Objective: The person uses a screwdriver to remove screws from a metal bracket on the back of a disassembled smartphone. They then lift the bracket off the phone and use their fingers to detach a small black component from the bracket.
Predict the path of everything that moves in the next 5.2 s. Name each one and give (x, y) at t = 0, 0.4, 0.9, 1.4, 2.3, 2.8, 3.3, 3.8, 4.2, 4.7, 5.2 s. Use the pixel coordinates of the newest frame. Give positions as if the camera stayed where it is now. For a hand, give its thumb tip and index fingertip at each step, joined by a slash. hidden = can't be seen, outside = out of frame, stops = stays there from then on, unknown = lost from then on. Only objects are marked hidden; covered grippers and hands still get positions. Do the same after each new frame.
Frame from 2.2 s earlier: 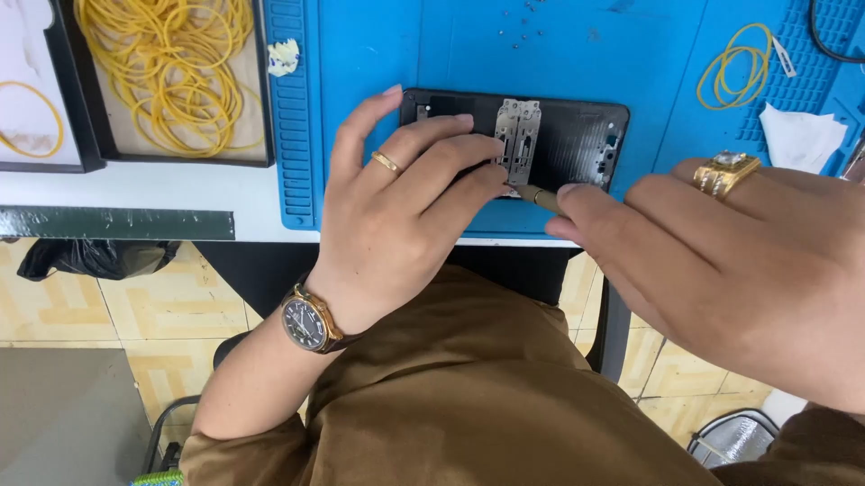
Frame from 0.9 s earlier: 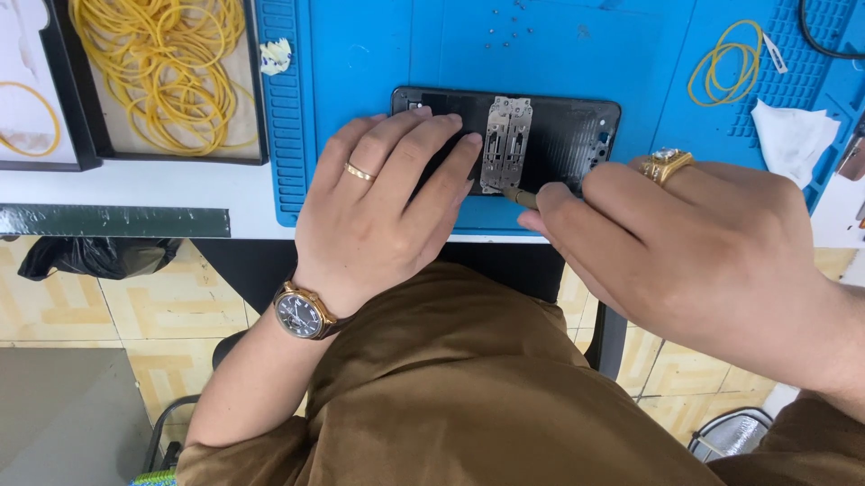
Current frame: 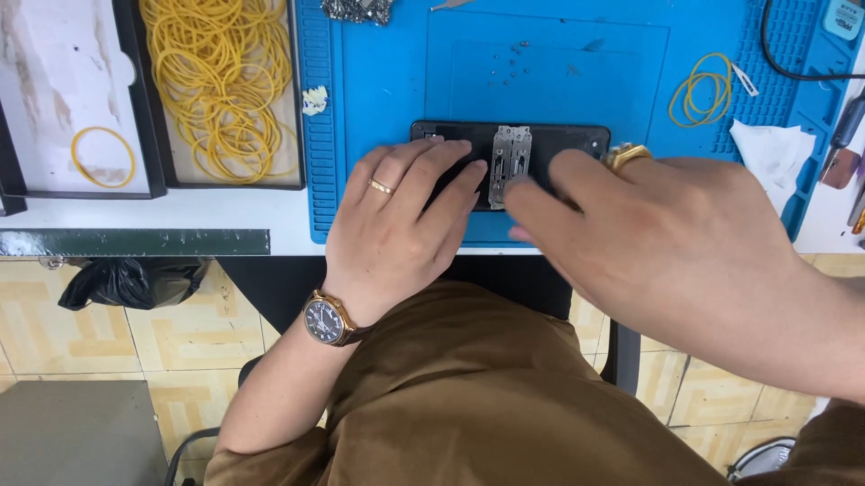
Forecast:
yellow and brass precision screwdriver: hidden hidden (561, 191) (683, 48) (585, 84) (599, 92) (580, 108) (571, 123) (565, 155) (548, 156) (531, 158)
left hand: (470, 186)/(479, 165) (490, 200)/(486, 177) (509, 180)/(496, 185) (515, 37)/(484, 54) (474, 184)/(470, 152) (480, 182)/(473, 148) (482, 179)/(474, 145) (480, 179)/(472, 146) (483, 181)/(474, 149) (477, 194)/(469, 159) (471, 208)/(461, 172)
right hand: (561, 193)/(568, 212) (571, 187)/(570, 210) (602, 191)/(584, 173) (663, 67)/(655, 49) (560, 103)/(558, 78) (572, 107)/(571, 93) (559, 126)/(550, 103) (551, 144)/(544, 115) (530, 170)/(543, 132) (565, 144)/(566, 150) (543, 168)/(588, 162)

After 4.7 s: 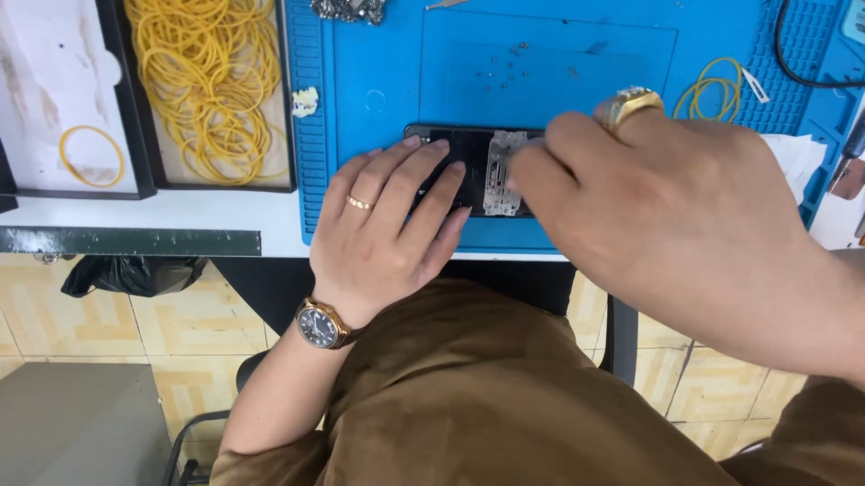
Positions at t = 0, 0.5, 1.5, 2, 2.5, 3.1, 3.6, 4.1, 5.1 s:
yellow and brass precision screwdriver: (540, 167) (523, 169) (648, 70) (669, 52) (618, 128) (545, 196) (597, 106) (622, 125) (532, 214)
left hand: (466, 204)/(459, 167) (460, 218)/(451, 181) (532, 65)/(515, 67) (571, 136)/(534, 92) (482, 194)/(462, 144) (432, 203)/(461, 154) (543, 209)/(494, 92) (526, 223)/(465, 118) (492, 230)/(454, 148)
right hand: (558, 156)/(558, 163) (535, 179)/(581, 175) (619, 72)/(643, 65) (641, 42)/(666, 50) (605, 148)/(629, 109) (538, 199)/(580, 190) (581, 98)/(606, 102) (608, 128)/(637, 123) (522, 222)/(564, 215)

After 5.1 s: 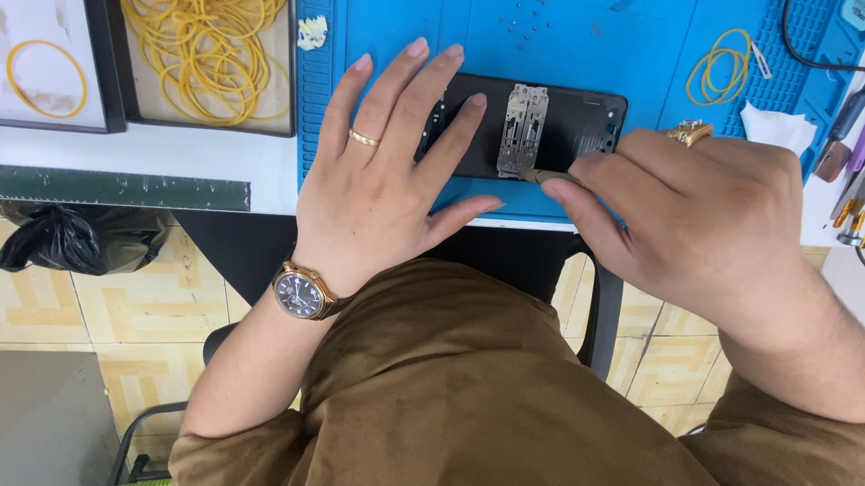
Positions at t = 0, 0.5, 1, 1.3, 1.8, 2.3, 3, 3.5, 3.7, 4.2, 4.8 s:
yellow and brass precision screwdriver: (554, 177) (546, 184) (538, 186) (528, 185) (535, 194) (549, 182) (548, 183) (544, 192) (554, 187) (558, 189) (549, 193)
left hand: (512, 193)/(477, 103) (508, 190)/(474, 105) (504, 191)/(472, 115) (508, 195)/(476, 127) (518, 187)/(497, 158) (482, 153)/(492, 168) (482, 150)/(494, 162) (497, 158)/(499, 168) (488, 152)/(497, 165) (491, 154)/(487, 165) (494, 155)/(491, 168)
right hand: (543, 185)/(588, 179) (518, 196)/(619, 228) (539, 198)/(609, 206) (537, 199)/(604, 199) (546, 200)/(587, 209) (555, 186)/(594, 193) (555, 187)/(613, 198) (552, 203)/(588, 200) (559, 202)/(597, 197) (565, 199)/(598, 196) (579, 210)/(581, 200)

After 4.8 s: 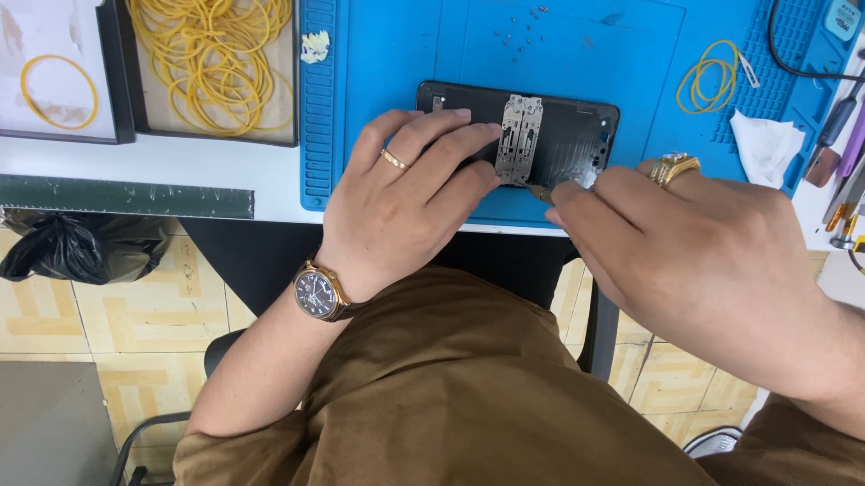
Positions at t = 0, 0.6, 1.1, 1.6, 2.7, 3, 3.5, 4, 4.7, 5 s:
yellow and brass precision screwdriver: (543, 194) (531, 189) (552, 189) (544, 190) (531, 201) (569, 192) (569, 190) (552, 186) stops
left hand: (490, 158)/(486, 171) (481, 160)/(494, 172) (486, 166)/(488, 175) (479, 167)/(492, 177) (484, 170)/(492, 174) (482, 163)/(495, 169) (485, 157)/(491, 167) (483, 158)/(492, 170) (480, 169)/(497, 176) (508, 193)/(481, 190)
right hand: (572, 211)/(574, 201) (553, 188)/(608, 226) (571, 195)/(622, 219) (602, 189)/(593, 204) (551, 221)/(566, 207) (576, 210)/(620, 204) (567, 197)/(618, 204) (544, 196)/(634, 229) (562, 206)/(632, 219) (556, 195)/(628, 207)

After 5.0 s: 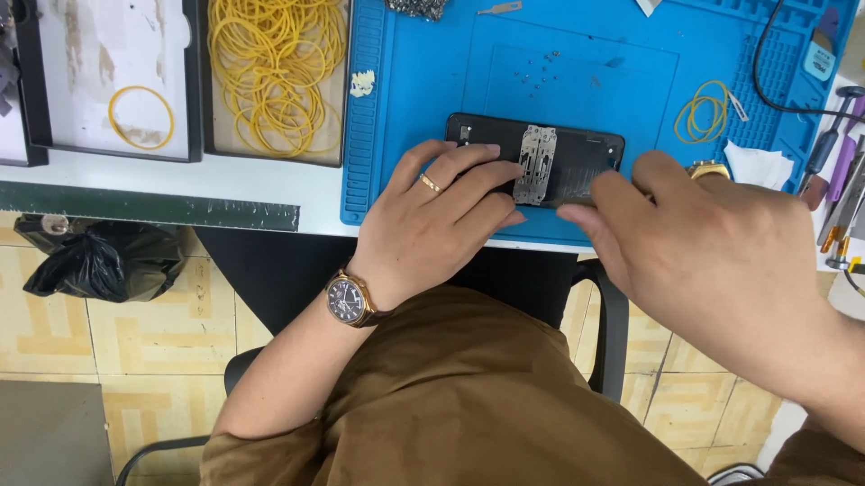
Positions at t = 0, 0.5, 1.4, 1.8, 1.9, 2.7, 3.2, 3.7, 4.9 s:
yellow and brass precision screwdriver: (570, 204) (571, 209) (553, 218) (606, 194) (601, 195) (580, 202) (576, 202) (572, 201) (558, 206)
left hand: (527, 210)/(503, 207) (506, 193)/(512, 203) (504, 196)/(515, 199) (506, 182)/(513, 186) (506, 182)/(512, 187) (508, 184)/(516, 188) (504, 187)/(512, 190) (503, 186)/(514, 191) (506, 193)/(512, 195)
right hand: (568, 213)/(632, 224) (583, 222)/(614, 218) (565, 236)/(582, 220) (597, 200)/(655, 219) (590, 199)/(654, 216) (578, 209)/(631, 220) (576, 210)/(642, 229) (578, 213)/(634, 227) (602, 198)/(626, 227)

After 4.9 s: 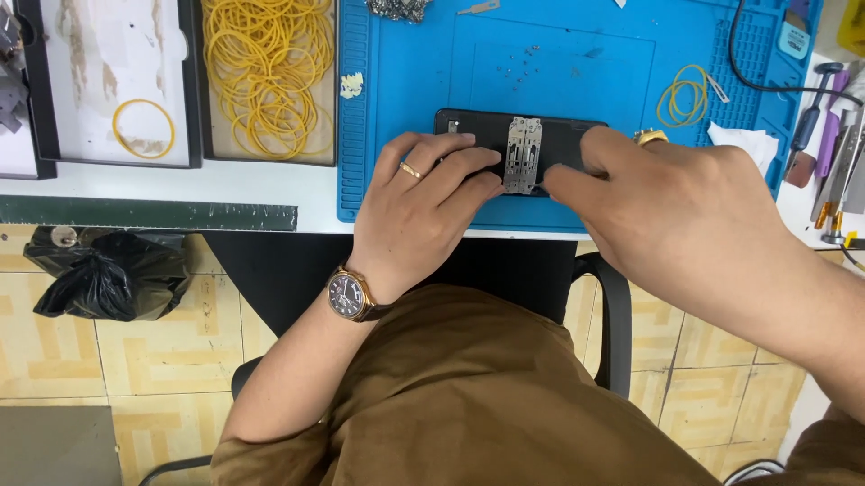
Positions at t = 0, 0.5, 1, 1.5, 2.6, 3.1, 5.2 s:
yellow and brass precision screwdriver: (542, 186) (559, 181) (563, 180) (546, 188) (555, 187) (553, 186) (651, 17)
left hand: (492, 176)/(497, 178) (491, 173)/(495, 178) (488, 167)/(498, 174) (485, 174)/(499, 176) (485, 173)/(499, 178) (487, 176)/(500, 180) (517, 84)/(511, 65)
right hand: (584, 175)/(609, 202) (560, 186)/(599, 182) (567, 183)/(605, 182) (611, 188)/(606, 212) (564, 199)/(611, 195) (567, 195)/(615, 209) (633, 25)/(643, 22)

